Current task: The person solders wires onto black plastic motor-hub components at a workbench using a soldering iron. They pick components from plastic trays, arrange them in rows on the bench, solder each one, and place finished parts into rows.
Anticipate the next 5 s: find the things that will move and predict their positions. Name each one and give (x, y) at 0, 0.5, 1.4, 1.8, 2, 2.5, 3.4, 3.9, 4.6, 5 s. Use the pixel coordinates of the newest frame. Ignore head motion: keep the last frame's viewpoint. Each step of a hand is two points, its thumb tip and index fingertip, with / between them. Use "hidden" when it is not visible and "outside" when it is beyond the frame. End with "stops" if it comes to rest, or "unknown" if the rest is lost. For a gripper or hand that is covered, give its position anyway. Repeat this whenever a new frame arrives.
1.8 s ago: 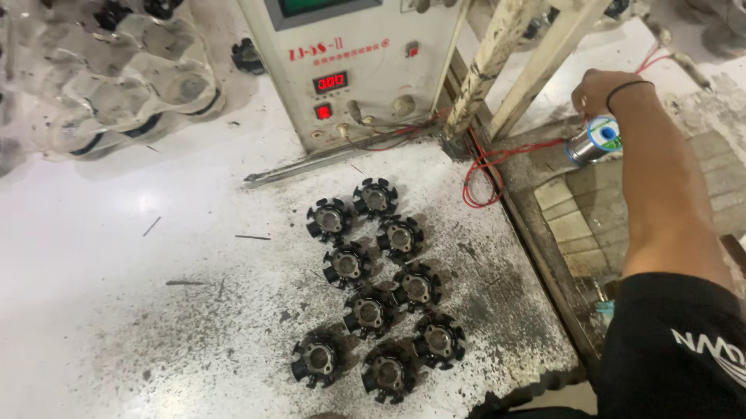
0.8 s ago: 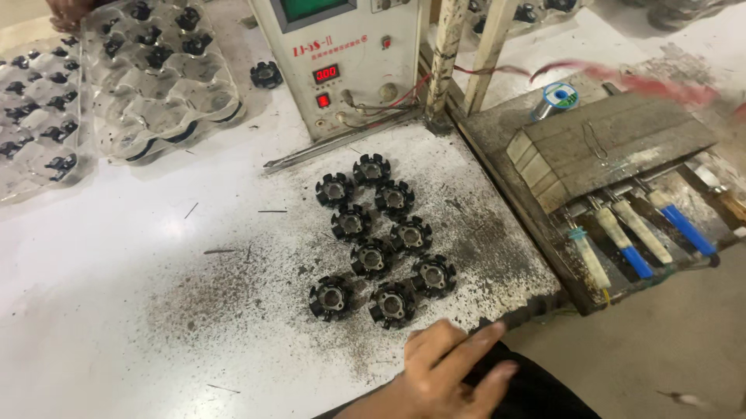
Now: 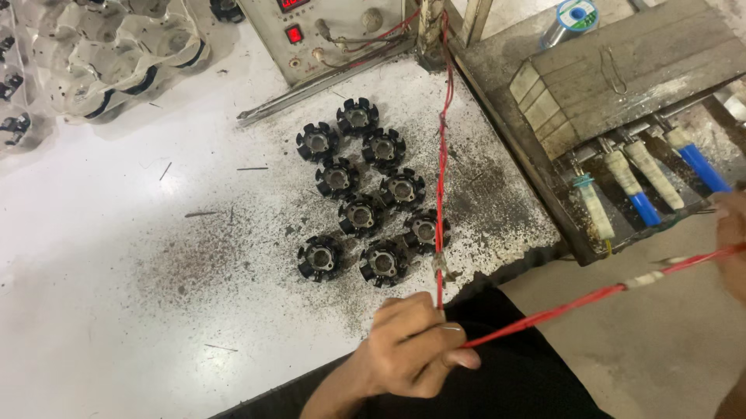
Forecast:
red test lead with white probes: (501, 333) (576, 334) (563, 276) (520, 256) (506, 252) (522, 243) (504, 206) (482, 183) (452, 140) (419, 151)
left hand: (482, 357)/(458, 338) (542, 354)/(538, 344) (515, 343)/(527, 332) (514, 347)/(519, 335) (516, 344)/(520, 333) (522, 337)/(532, 327) (546, 328)/(554, 313) (549, 316)/(560, 295) (549, 300)/(556, 268) (546, 293)/(548, 257)
right hand: (669, 231)/(670, 210) (653, 201)/(656, 182) (529, 190)/(527, 178) (460, 222)/(460, 218) (453, 219)/(451, 215) (457, 196)/(452, 188) (421, 136)/(419, 131) (392, 108)/(393, 104) (347, 75)/(350, 71) (304, 98)/(308, 93)

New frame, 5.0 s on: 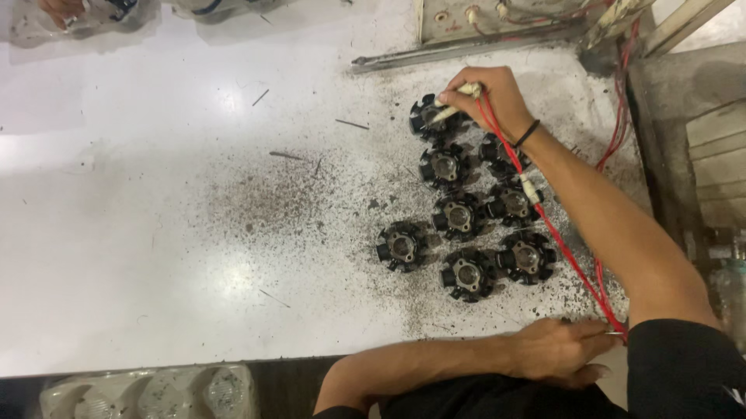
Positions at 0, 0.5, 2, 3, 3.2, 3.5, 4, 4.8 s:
red test lead with white probes: (529, 191) (521, 237) (527, 325) (511, 307) (515, 310) (533, 290) (645, 282) outside
left hand: (600, 374)/(617, 341) (594, 394)/(630, 368) (570, 402)/(589, 393) (594, 392)/(624, 386) (591, 391)/(619, 380) (612, 401)/(625, 396) (648, 346)/(644, 350) (385, 325)/(384, 303)
right hand: (432, 96)/(436, 90) (454, 147)/(458, 141) (486, 275)/(488, 268) (412, 241)/(418, 235) (410, 240)/(418, 234) (514, 189)/(502, 182) (616, 310)/(601, 275) (439, 272)/(430, 267)

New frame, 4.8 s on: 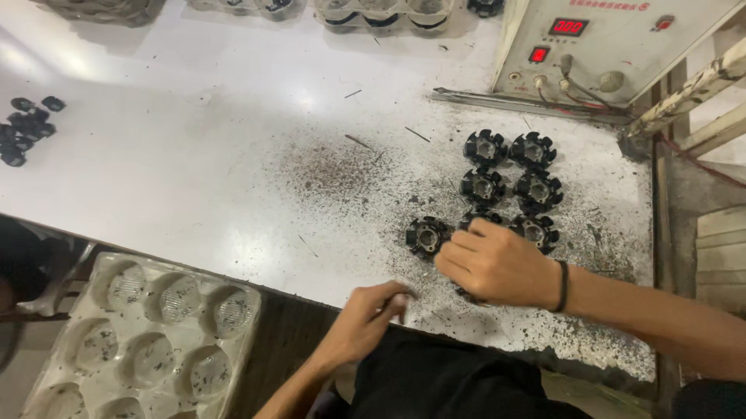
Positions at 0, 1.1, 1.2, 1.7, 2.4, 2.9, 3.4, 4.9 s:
black round motor hub: (485, 149) (485, 149) (485, 149) (485, 149) (477, 183) (478, 184) (478, 174) (441, 157)
black round motor hub: (483, 186) (483, 186) (483, 186) (483, 186) hidden hidden hidden (451, 169)
black round motor hub: (428, 237) (450, 198) (460, 179) (493, 139) (479, 171) (481, 171) (482, 162) (427, 147)
clear plastic tray: (146, 358) (146, 358) (146, 358) (146, 358) (146, 358) (146, 358) (169, 305) (268, 241)
thin solder wire: hidden (330, 262) (336, 256) (332, 246) (332, 246) (332, 246) (332, 246) hidden
left hand: (397, 300)/(403, 283) (307, 295)/(272, 298) (306, 298)/(263, 302) unknown
right hand: (460, 264)/(455, 257) (448, 218)/(451, 192) (454, 202)/(462, 183) (463, 175)/(494, 151) (456, 209)/(482, 178) (460, 216)/(484, 174) (460, 209)/(487, 165) (437, 195)/(435, 158)

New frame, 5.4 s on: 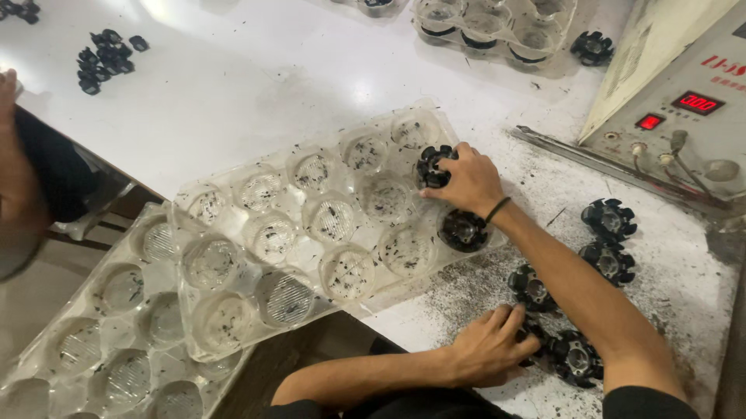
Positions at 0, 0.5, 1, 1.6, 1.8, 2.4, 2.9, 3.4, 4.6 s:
black round motor hub: (436, 173) (445, 132) stops
black round motor hub: (608, 220) (608, 220) (612, 213) (608, 275) (598, 298) (437, 187) (366, 206) (370, 201) (370, 201)
black round motor hub: (607, 262) (607, 262) (607, 262) (602, 287) (588, 306) (437, 198) (408, 164) stops
black round motor hub: (587, 310) (587, 310) (587, 310) (587, 310) (583, 318) (446, 217) (456, 199) stops
black round motor hub: (533, 287) (533, 287) (533, 287) (540, 292) (537, 289) (580, 367) (542, 373) (326, 154) (416, 234)
black round motor hub: (576, 357) (576, 357) (576, 357) (576, 357) (576, 357) (578, 380) (542, 386) (330, 163) (331, 164)
black round motor hub: (528, 341) (437, 205) (368, 154) (372, 135) stops
black round motor hub: (437, 163) (412, 103) stops
left hand: (520, 375)/(530, 340) (452, 227)/(442, 200) (396, 171)/(365, 146) (512, 328)/(540, 288) (528, 331)/(526, 296) (555, 398)/(563, 367) (517, 397)/(534, 378) (344, 176)/(328, 164) (327, 222)/(313, 184)
right hand: (417, 199)/(438, 174) (501, 165)/(499, 161) (582, 221)/(620, 205) (569, 298)/(599, 296) (556, 328)/(589, 305) (431, 224)/(435, 193) (368, 234)/(369, 206) (528, 260)/(531, 244) (559, 84)/(569, 75)

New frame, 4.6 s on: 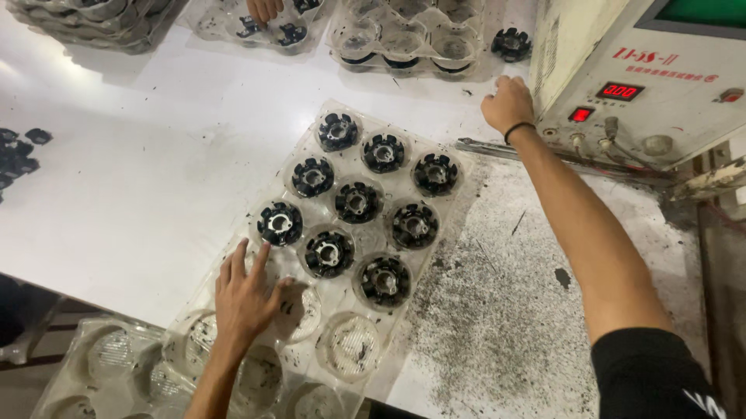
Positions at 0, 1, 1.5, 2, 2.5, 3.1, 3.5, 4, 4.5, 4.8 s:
black round motor hub: (382, 152) (382, 152) (382, 152) (382, 152) (382, 152) (366, 129) (356, 105) outside outside outside
black round motor hub: (328, 253) (328, 253) (328, 253) (328, 253) (328, 253) (321, 229) (312, 207) (362, 20) (377, 19) outside
black round motor hub: (357, 201) (357, 201) (357, 201) (357, 201) (357, 201) (346, 179) (339, 161) outside outside outside
black round motor hub: (435, 175) (435, 175) (435, 175) (435, 175) (435, 175) (417, 138) (407, 112) outside outside outside
black round motor hub: (413, 225) (413, 225) (413, 225) (413, 225) (413, 225) (401, 197) (397, 169) (446, 21) (447, 17) outside
black round motor hub: (384, 280) (384, 280) (384, 280) (384, 280) (384, 280) (375, 254) (373, 225) (400, 56) (411, 51) outside
black round motor hub: (280, 222) (280, 222) (280, 222) (280, 222) (280, 222) (271, 209) (257, 185) outside outside outside
black round motor hub: (311, 177) (311, 177) (311, 177) (311, 177) (311, 177) (300, 160) (294, 150) outside outside outside
black round motor hub: (338, 130) (338, 130) (338, 130) (338, 130) (338, 130) (317, 116) (310, 104) outside outside outside
black round motor hub: (511, 44) (504, 64) (485, 85) (363, 308) (351, 324) (351, 305) (344, 289) (351, 89) (372, 83) (436, 13)
clear plastic tray: (326, 254) (326, 254) (326, 254) (326, 254) (326, 254) (322, 232) (312, 214) (359, 34) (372, 35) outside
left hand: (289, 278)/(265, 243) (293, 281)/(263, 248) (288, 273)/(262, 240) (292, 268)/(256, 237) (228, 391)/(193, 394) (233, 367)/(209, 328) (181, 362)/(161, 293) (230, 43)/(225, 3) (275, 61)/(267, 36) (366, 33)/(335, 41)
right hand: (484, 88)/(490, 77) (472, 76)/(506, 54) (468, 88)/(485, 86) (377, 335)/(366, 309) (453, 222)/(455, 205) (426, 115)/(441, 127) (422, 57)/(420, 73) outside (455, 11)/(464, 5) (400, 23)/outside

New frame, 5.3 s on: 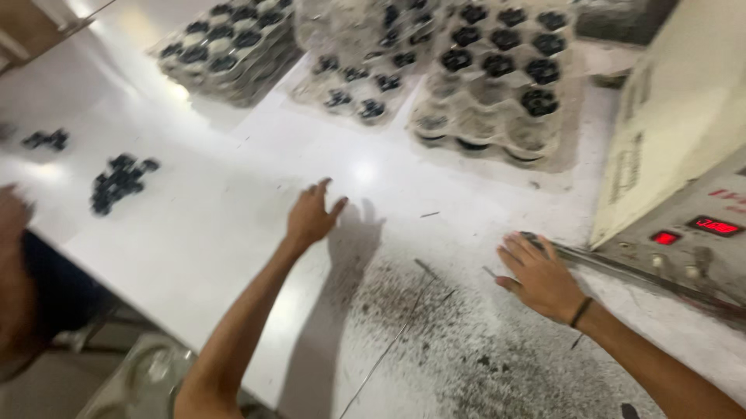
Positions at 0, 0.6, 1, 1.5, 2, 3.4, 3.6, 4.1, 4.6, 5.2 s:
bunch of small black plastic parts: (120, 180) (120, 180) (120, 180) (120, 180) (120, 180) (120, 180) (410, 270) (479, 295) (592, 338) (674, 397)
left hand: (349, 199)/(330, 176) (239, 258)/(194, 248) (238, 260)/(165, 249) (250, 262)/(178, 247) (261, 268)/(197, 246) (283, 281)/(221, 249) (350, 303)/(317, 256) (495, 367)/(447, 283) (612, 391)/(588, 312) (632, 415)/(658, 380)
right hand: (497, 276)/(500, 246) (500, 278)/(505, 246) (498, 279)/(509, 249) (499, 279)/(514, 256) (496, 279)/(514, 252) (410, 293)/(422, 219) (393, 259)/(399, 209) (440, 286)/(428, 259) (581, 333)/(573, 298) (676, 417)/(703, 375)

